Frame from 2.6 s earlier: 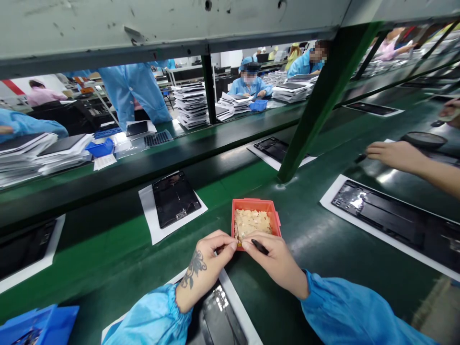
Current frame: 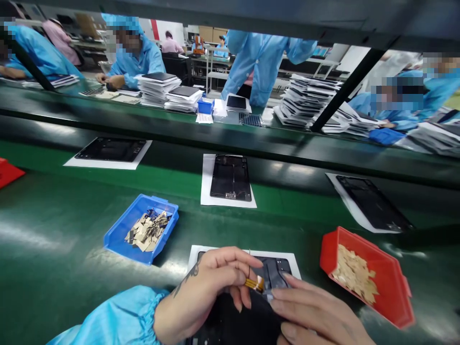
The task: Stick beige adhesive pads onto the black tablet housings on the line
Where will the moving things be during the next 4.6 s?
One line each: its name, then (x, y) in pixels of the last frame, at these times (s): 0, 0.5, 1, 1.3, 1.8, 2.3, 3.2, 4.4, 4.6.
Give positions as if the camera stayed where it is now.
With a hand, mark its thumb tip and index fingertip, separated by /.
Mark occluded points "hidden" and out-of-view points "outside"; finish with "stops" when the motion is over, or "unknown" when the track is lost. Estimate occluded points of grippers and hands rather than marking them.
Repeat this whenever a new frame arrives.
black tweezers: hidden hidden (340, 292) (243, 251) (241, 241) (238, 243) (237, 242) (243, 249) (239, 247)
small amber and black adhesive piece: (255, 284) (257, 284) (271, 292) (226, 272) (217, 258) (218, 257) (217, 257) stops
left hand: (248, 278)/(262, 266) (247, 281)/(263, 270) outside/(259, 323) (212, 300)/(227, 289) (211, 271)/(218, 264) (209, 270)/(215, 266) (208, 267)/(215, 263) (209, 266)/(212, 255) (209, 267)/(212, 255)

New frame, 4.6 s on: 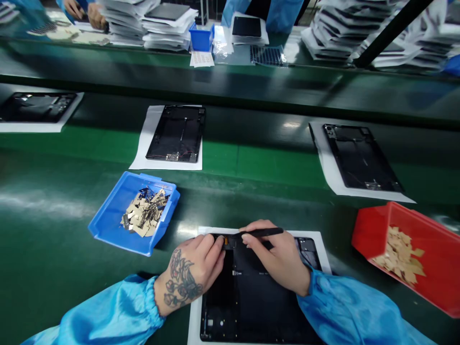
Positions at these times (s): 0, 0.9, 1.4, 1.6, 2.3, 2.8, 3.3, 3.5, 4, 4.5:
black tweezers: (257, 233) (260, 240) (261, 226) (260, 226) (259, 230) (259, 242) (265, 237) (267, 227) (255, 242) (256, 243)
left hand: (221, 251)/(224, 237) (223, 257)/(228, 244) (223, 257)/(228, 244) (221, 257)/(227, 245) (222, 258)/(228, 247) (224, 258)/(231, 241) (227, 259)/(233, 234) (227, 260)/(234, 234) (225, 263)/(233, 244) (217, 255)/(224, 243)
right hand: (247, 232)/(244, 231) (243, 238)/(245, 237) (248, 226)/(249, 227) (248, 225)/(249, 228) (249, 229)/(248, 231) (247, 237)/(246, 237) (252, 233)/(251, 231) (252, 226)/(248, 221) (241, 241)/(242, 241) (244, 240)/(242, 240)

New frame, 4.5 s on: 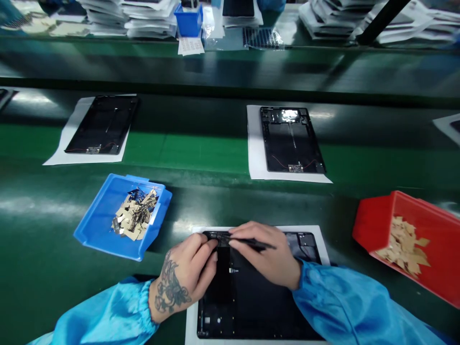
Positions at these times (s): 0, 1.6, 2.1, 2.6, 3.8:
black tweezers: (250, 242) hidden hidden hidden (275, 235)
black tablet housing on white sheet: (259, 285) (266, 285) (269, 297) (234, 151) (193, 121)
black tablet housing on white sheet: (291, 139) (267, 138) (250, 137) hidden (261, 298)
left hand: (212, 255)/(219, 242) (232, 227)/(228, 229) (228, 234)/(231, 238) (210, 106)/(216, 114) (183, 323)/(188, 333)
right hand: (237, 239)/(235, 240) (288, 144)/(294, 145) (274, 141)/(275, 145) unknown

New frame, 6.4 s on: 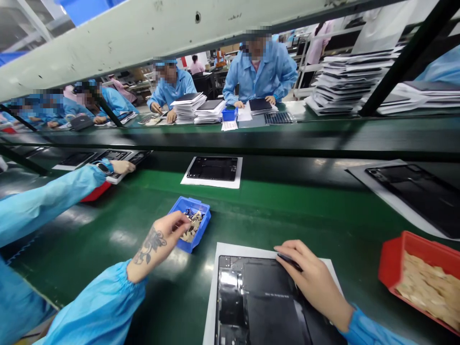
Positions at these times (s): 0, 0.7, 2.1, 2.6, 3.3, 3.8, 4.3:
black tweezers: (287, 260) (338, 296) outside outside outside outside outside
small amber and black adhesive piece: (190, 222) (304, 290) outside (456, 316) (449, 316) (411, 293) (321, 279)
left hand: (189, 224)/(188, 227) (307, 287)/(292, 280) (432, 285)/(448, 287) outside/(451, 313) (453, 316)/(453, 324) (417, 291)/(400, 271) (321, 273)/(322, 259)
right hand: (282, 257)/(276, 255) (307, 286)/(312, 303) outside outside outside/(444, 326) outside outside

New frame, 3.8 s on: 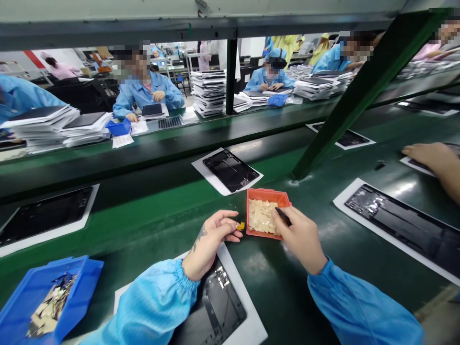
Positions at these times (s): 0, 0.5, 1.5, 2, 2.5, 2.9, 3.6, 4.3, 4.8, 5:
black tweezers: (283, 217) (294, 220) (154, 304) (145, 306) (149, 280) (150, 268) (163, 243) (164, 243) (161, 247) (152, 256)
small amber and black adhesive piece: (240, 226) (194, 255) (138, 279) (139, 281) (136, 294) (134, 301) (147, 267) (147, 269) (144, 272) (134, 288)
left hand: (239, 224)/(237, 214) (190, 252)/(197, 237) (129, 281)/(147, 262) (134, 279)/(154, 263) (103, 281)/(136, 260) (118, 331)/(128, 315) (130, 302)/(137, 299) (140, 289)/(145, 293) (119, 316)/(130, 308) (114, 320)/(127, 302)
right hand: (277, 214)/(275, 217) (285, 206)/(279, 213) (161, 307)/(147, 314) (158, 310)/(134, 311) unknown

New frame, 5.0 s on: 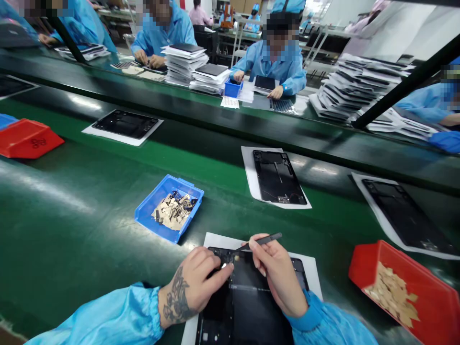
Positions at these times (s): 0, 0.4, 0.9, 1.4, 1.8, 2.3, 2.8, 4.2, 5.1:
black tweezers: (259, 241) (253, 244) (251, 243) (249, 243) (250, 244) (249, 244) (262, 249) (255, 245) (256, 245)
left hand: (218, 271)/(232, 266) (220, 272)/(227, 267) (219, 271)/(227, 266) (218, 268)/(226, 264) (219, 267)/(225, 258) (220, 265)/(224, 252) (220, 265)/(223, 251) (221, 266)/(224, 250) (224, 272)/(228, 253)
right hand: (252, 239)/(250, 242) (241, 244)/(242, 244) (239, 243)/(240, 244) (238, 244)/(239, 244) (238, 243)/(239, 244) (238, 244)/(239, 245) (247, 248)/(247, 247) (244, 243)/(246, 245) (244, 243)/(246, 245)

